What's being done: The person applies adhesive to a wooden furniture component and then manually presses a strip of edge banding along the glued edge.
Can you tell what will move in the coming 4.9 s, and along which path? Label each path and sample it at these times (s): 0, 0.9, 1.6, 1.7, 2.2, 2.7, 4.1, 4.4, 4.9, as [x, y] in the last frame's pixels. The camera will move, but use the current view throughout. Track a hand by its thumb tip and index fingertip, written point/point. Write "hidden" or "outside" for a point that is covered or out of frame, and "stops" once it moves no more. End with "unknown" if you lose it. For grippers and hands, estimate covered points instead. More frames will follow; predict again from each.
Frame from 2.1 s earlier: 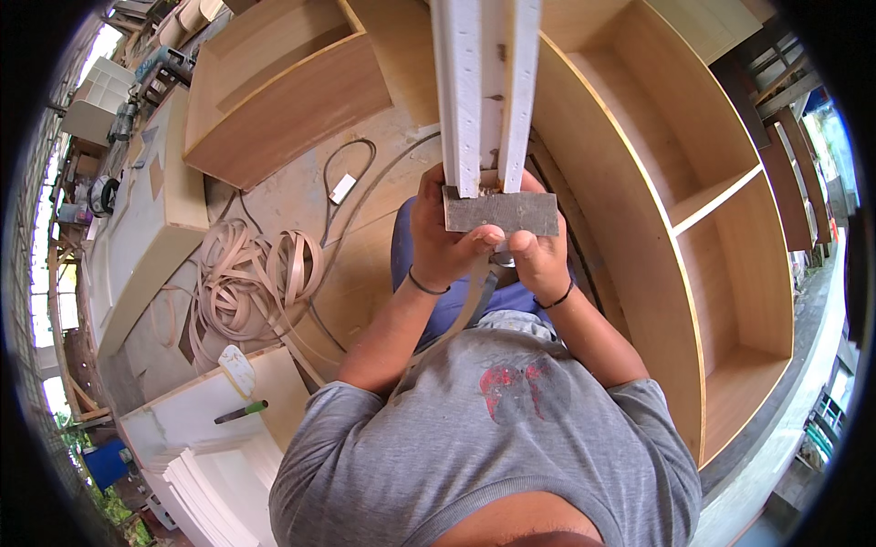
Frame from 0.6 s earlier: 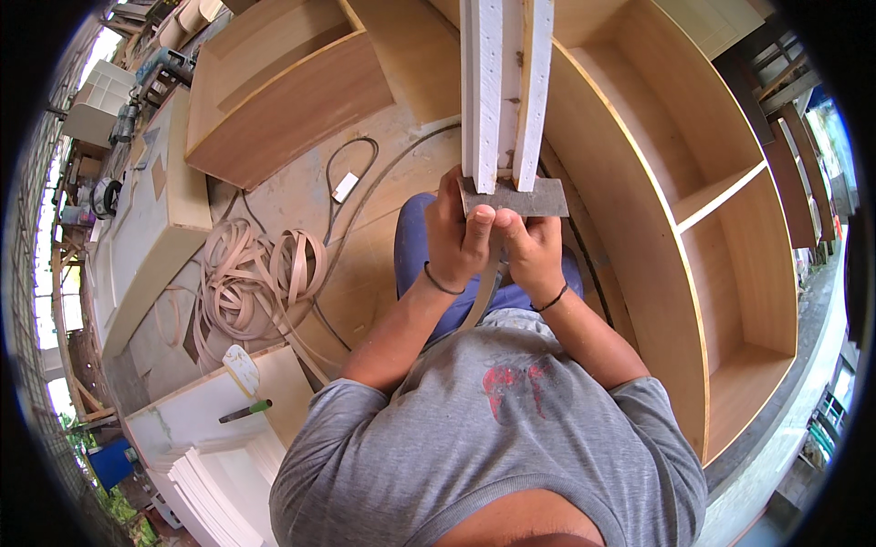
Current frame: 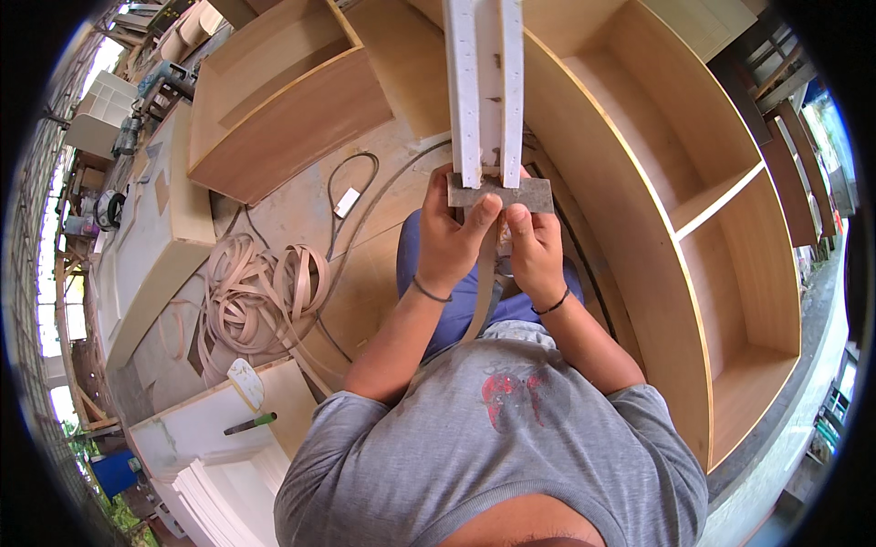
white channel-shaped gluing jig: [487, 120] [489, 111] [495, 138] [488, 133] [454, 125] [384, 114] [450, 175] [444, 165] [460, 132]
flat metal scraper plate: [501, 194] [507, 174] [499, 161] [502, 155] [474, 137] [450, 162] [455, 198] [450, 192] [471, 168]
long beige edge banding strip: [486, 280] [493, 260] [485, 257] [484, 254] [504, 275] [506, 321] [423, 280] [423, 285] [433, 285]
glue-crusted white bottle: [505, 250] [505, 250] [505, 250] [505, 250] [505, 250] hidden [513, 252] [509, 240] [562, 229]
left hand: [498, 200]/[474, 165] [489, 176]/[477, 157] [475, 143]/[497, 159] [471, 140]/[488, 161] [444, 132]/[459, 157] [417, 201]/[408, 161] [424, 181]/[445, 194] [406, 174]/[441, 188] [432, 160]/[472, 161]
right hand: [512, 206]/[510, 165] [495, 184]/[496, 161] [521, 156]/[490, 166] [514, 172]/[481, 180] [480, 200]/[484, 205] [473, 232]/[477, 219] [503, 281]/[524, 240] [498, 254]/[519, 226] [558, 234]/[568, 196]

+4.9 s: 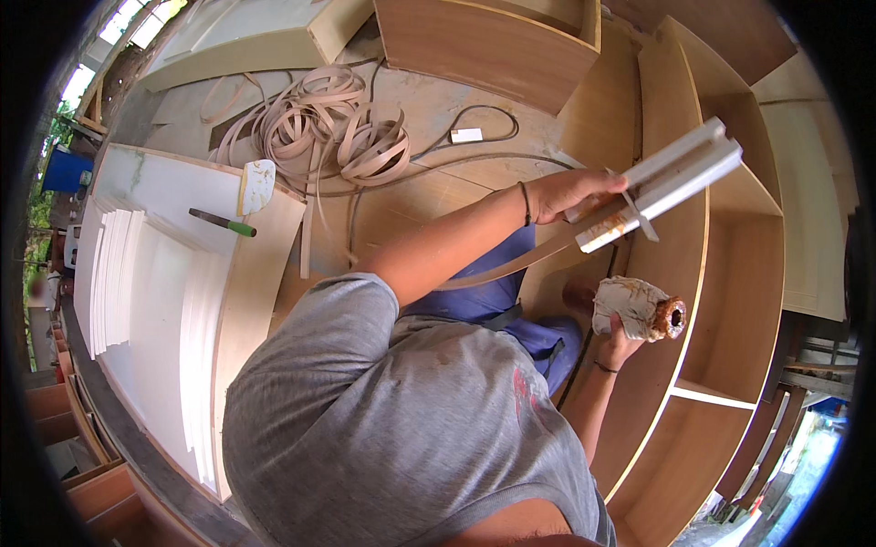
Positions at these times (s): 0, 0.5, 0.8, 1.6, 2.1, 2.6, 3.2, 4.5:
white channel-shaped gluing jig: [654, 185] [659, 318] [632, 350] [693, 349] [715, 283] [648, 238] [659, 247] [638, 277]
flat metal scraper plate: [637, 212] [648, 299] [631, 331] [661, 303] [680, 283] [636, 244] [637, 252] [633, 285]
long beige edge banding strip: [527, 257] [506, 286] [500, 291] [604, 207] [525, 165] [565, 231] [574, 242] [574, 305]
glue-crusted white bottle: [635, 309] [552, 288] [556, 288] [571, 288] [571, 288] [557, 299] [608, 325] [660, 327]
left hand: [627, 180]/[635, 207] [646, 282]/[637, 318] [617, 322]/[600, 353] [677, 323]/[694, 282] [666, 292]/[668, 270] [629, 226]/[621, 246] [619, 241]/[632, 248] [622, 265]/[620, 291]
right hand: [615, 311]/[641, 294] [553, 286]/[577, 281] [577, 307]/[593, 294] [709, 373]/[705, 347] [717, 342]/[722, 313] [534, 312]/[580, 306] [587, 322]/[623, 322] [638, 358]/[678, 320]

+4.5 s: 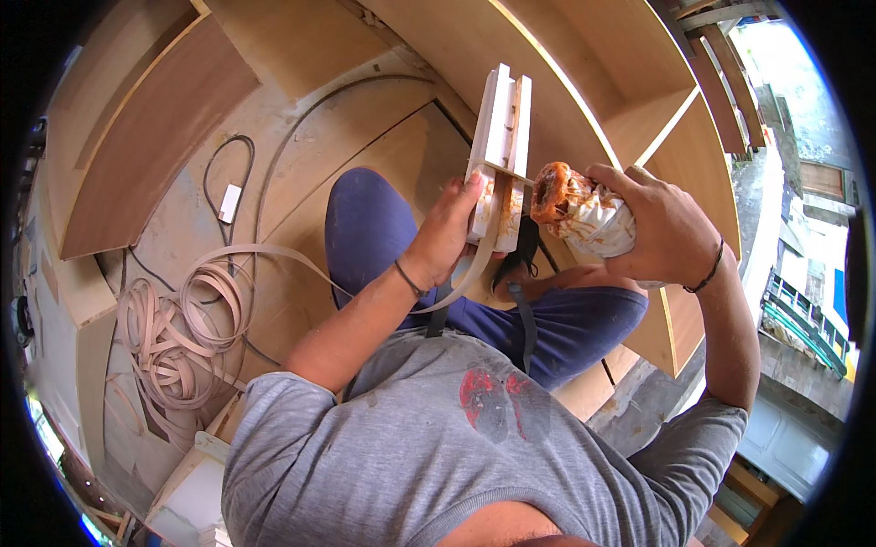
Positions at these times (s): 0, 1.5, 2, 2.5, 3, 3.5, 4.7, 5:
white channel-shaped gluing jig: [501, 157] [521, 153] [523, 153] [522, 149] [521, 146] [514, 143] [496, 139] [493, 134]
flat metal scraper plate: [505, 172] [522, 172] [520, 169] [523, 165] [521, 162] [517, 161] [510, 161] [507, 155]
long beige edge banding strip: [476, 267] [490, 269] [488, 265] [490, 260] [491, 257] [487, 257] [473, 250] [472, 243]
glue-crusted white bottle: [586, 212] [594, 206] [593, 202] [600, 206] [599, 211] [598, 204] [614, 200] [616, 203]
left hand: [474, 174]/[500, 187] [497, 177]/[510, 185] [495, 172]/[515, 183] [496, 168]/[519, 180] [494, 165]/[517, 176] [488, 162]/[513, 173] [466, 158]/[499, 172] [466, 152]/[496, 166]
right hand: [594, 277]/[597, 176] [635, 248]/[609, 166] [629, 246]/[611, 165] [628, 251]/[617, 168] [625, 255]/[616, 173] [626, 250]/[617, 168] [605, 244]/[623, 149] [603, 254]/[622, 155]

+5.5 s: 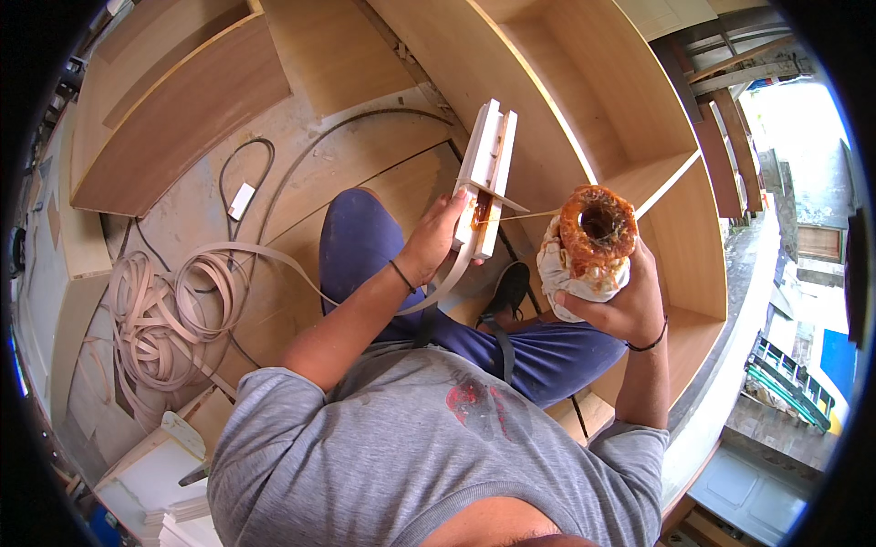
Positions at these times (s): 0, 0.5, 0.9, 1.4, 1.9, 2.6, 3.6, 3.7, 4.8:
white channel-shaped gluing jig: [486, 175] [487, 174] [486, 176] [481, 166] [396, 104] [493, 124] hidden hidden hidden
flat metal scraper plate: [495, 196] [497, 196] [496, 199] [489, 188] [396, 122] [449, 151] hidden hidden hidden
long beige edge banding strip: [456, 272] [457, 270] [456, 271] [444, 264] [345, 220] [419, 199] hidden hidden hidden
glue-crusted white bottle: [589, 249] [594, 243] [599, 236] [594, 238] [497, 208] [436, 221] [553, 223] stops
left hand: [459, 190]/[483, 202] [461, 191]/[483, 201] [460, 194]/[478, 205] [450, 182]/[475, 199] [350, 123]/[391, 142] [453, 106]/[458, 119] unknown
right hand: [565, 298]/[588, 212] [567, 294]/[595, 210] [572, 285]/[598, 209] [565, 285]/[590, 212] [483, 221]/[516, 185] [441, 234]/[474, 205] [671, 318]/[650, 287] [704, 333]/[668, 291] unknown

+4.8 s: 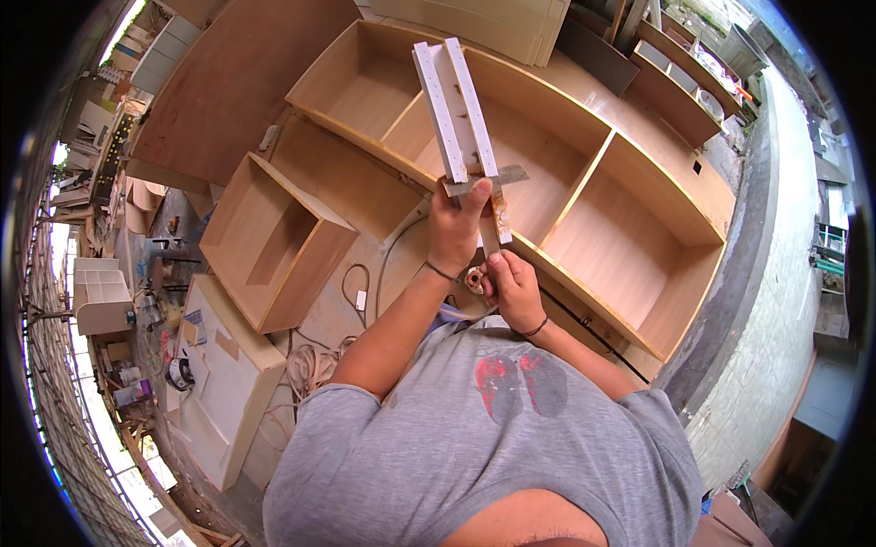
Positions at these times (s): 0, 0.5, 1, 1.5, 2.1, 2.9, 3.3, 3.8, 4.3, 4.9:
white channel-shaped gluing jig: [465, 137] [458, 138] [469, 146] [471, 152] [504, 223] [475, 264] [455, 269] [471, 257] [473, 259] [479, 259]
flat metal scraper plate: [490, 181] [482, 179] [491, 184] [489, 187] [489, 260] [442, 295] [427, 301] [449, 284] [456, 285] [453, 291]
long beige edge banding strip: [490, 239] [482, 223] [490, 227] [486, 228] [499, 228] [494, 242] [520, 216] [481, 239] [476, 247] [514, 212]
left hand: [484, 187]/[482, 187] [476, 180]/[474, 183] [483, 184]/[481, 186] [481, 185]/[484, 190] [477, 243]/[488, 249] [434, 291]/[452, 281] [420, 297]/[433, 280] [431, 280]/[446, 277] [443, 278]/[457, 272] [440, 285]/[458, 276]
right hand: [492, 255]/[483, 272] [482, 243]/[475, 263] [490, 242]/[483, 266] [488, 249]/[478, 267] [541, 200]/[523, 171] [607, 159]/[590, 137] [693, 79]/[680, 65] [534, 214]/[516, 175] [500, 235]/[482, 209] [584, 127]/[565, 121]

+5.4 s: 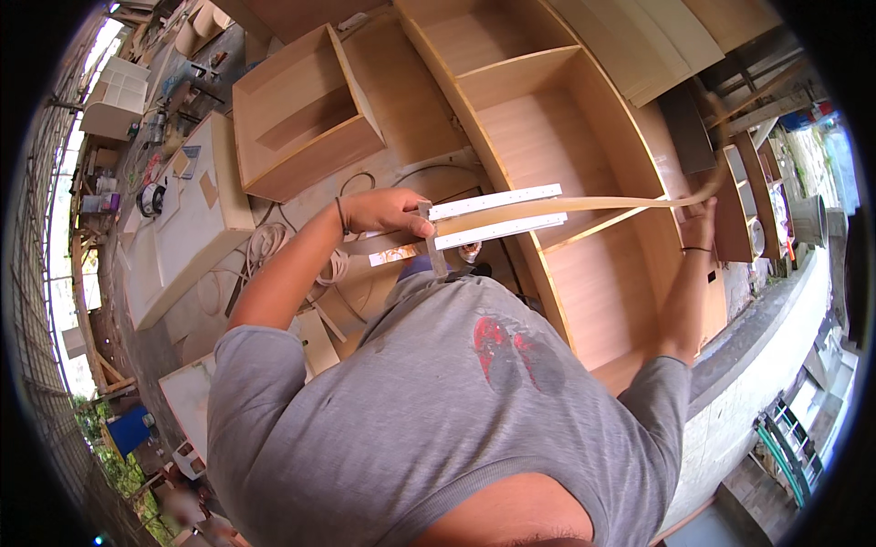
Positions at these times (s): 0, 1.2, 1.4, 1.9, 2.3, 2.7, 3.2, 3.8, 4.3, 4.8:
white channel-shaped gluing jig: [472, 223] [497, 237] [502, 235] [482, 228] [469, 230] [479, 212] [482, 199] [436, 164] [461, 165] [487, 148]
flat metal scraper plate: [433, 241] [465, 253] [475, 254] [446, 248] [429, 249] [452, 240] [457, 223] [412, 190] [436, 171] [465, 168]
long beige edge banding strip: [547, 206] [534, 217] [535, 216] [550, 199] [530, 214] [499, 202] [510, 183] [459, 146] [468, 158] [473, 154]
left hand: [433, 233]/[440, 234] [466, 241]/[474, 226] [471, 246]/[481, 228] [446, 250]/[450, 236] [431, 258]/[428, 240] [459, 242]/[447, 233] [465, 216]/[460, 213] [419, 191]/[414, 189] [436, 152]/[431, 178] [351, 149]/[357, 171]
right hand: [711, 198]/[690, 189] [558, 221]/[552, 188] [562, 200]/[552, 181] [690, 153]/[674, 136] [670, 199]/[656, 201] [567, 210]/[538, 204] [597, 158]/[576, 138] [593, 144]/[557, 133] [570, 121]/[542, 99] [589, 102]/[566, 86]

